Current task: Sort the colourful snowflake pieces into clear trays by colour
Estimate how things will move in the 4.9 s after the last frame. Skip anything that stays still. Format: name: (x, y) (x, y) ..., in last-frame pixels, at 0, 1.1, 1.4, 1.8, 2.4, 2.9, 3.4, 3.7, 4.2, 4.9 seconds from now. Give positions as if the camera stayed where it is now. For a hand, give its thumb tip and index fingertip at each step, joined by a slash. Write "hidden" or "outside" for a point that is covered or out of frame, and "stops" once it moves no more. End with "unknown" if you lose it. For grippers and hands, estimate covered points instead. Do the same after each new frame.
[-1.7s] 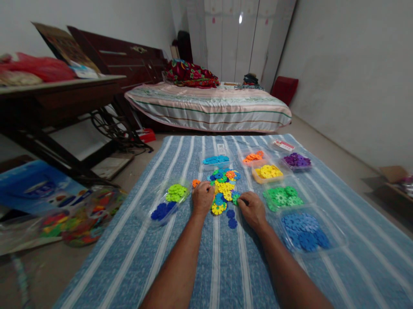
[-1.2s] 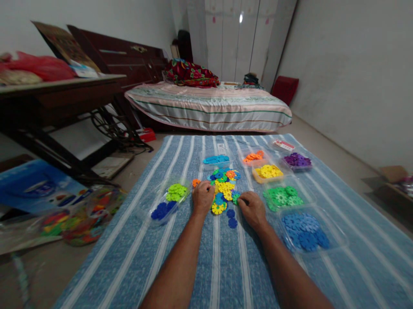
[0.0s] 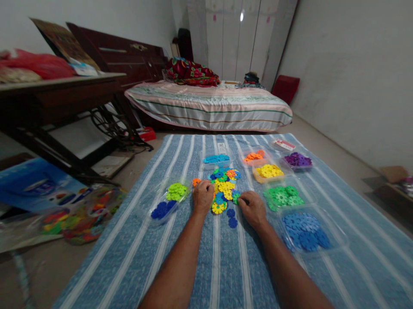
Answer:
left hand: (211, 185)/(213, 189) (213, 186)/(215, 189) (213, 186)/(215, 189) (213, 186)/(215, 190) (212, 195)/(214, 199) stops

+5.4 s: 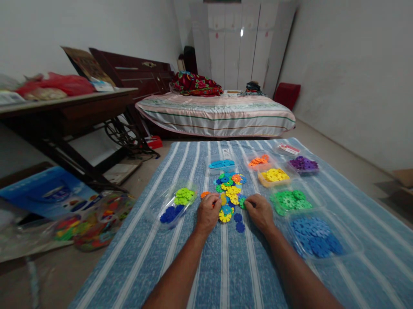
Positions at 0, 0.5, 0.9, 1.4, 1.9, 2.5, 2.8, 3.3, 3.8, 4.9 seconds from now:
yellow snowflake piece: (223, 199) (223, 199) (224, 199) (224, 199) (223, 199) (223, 199) (224, 199) (221, 198) (248, 189) hidden
left hand: (218, 199)/(221, 205) (219, 199)/(221, 204) (219, 199)/(221, 204) (219, 200)/(221, 204) (219, 200)/(221, 204) (219, 200)/(221, 205) (219, 199)/(221, 204) (217, 199)/(220, 201) (245, 186)/(245, 193) (218, 193)/(218, 195)

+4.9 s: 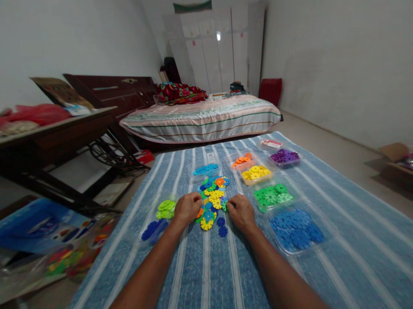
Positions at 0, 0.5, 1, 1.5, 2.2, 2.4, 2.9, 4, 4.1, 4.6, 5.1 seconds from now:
left hand: (200, 201)/(202, 204) (204, 202)/(206, 206) (208, 208)/(206, 206) (208, 210)/(210, 202) (207, 215)/(206, 210) (208, 214)/(204, 212) (209, 210)/(201, 213) (212, 213)/(204, 216) (211, 211)/(203, 216) (206, 200)/(204, 206) (217, 193)/(216, 196)

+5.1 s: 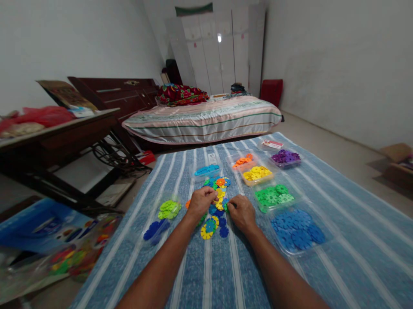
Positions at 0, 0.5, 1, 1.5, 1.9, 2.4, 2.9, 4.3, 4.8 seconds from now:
purple snowflake piece: hidden hidden hidden (225, 202) (225, 202) (225, 202) (226, 199) hidden (231, 185)
left hand: (218, 193)/(217, 197) (231, 181)/(232, 182) (221, 210)/(219, 207) (215, 207)/(213, 209) (217, 197)/(216, 199) (229, 187)/(232, 187) (223, 203)/(226, 204) (222, 208)/(219, 205) (230, 182)/(229, 183)

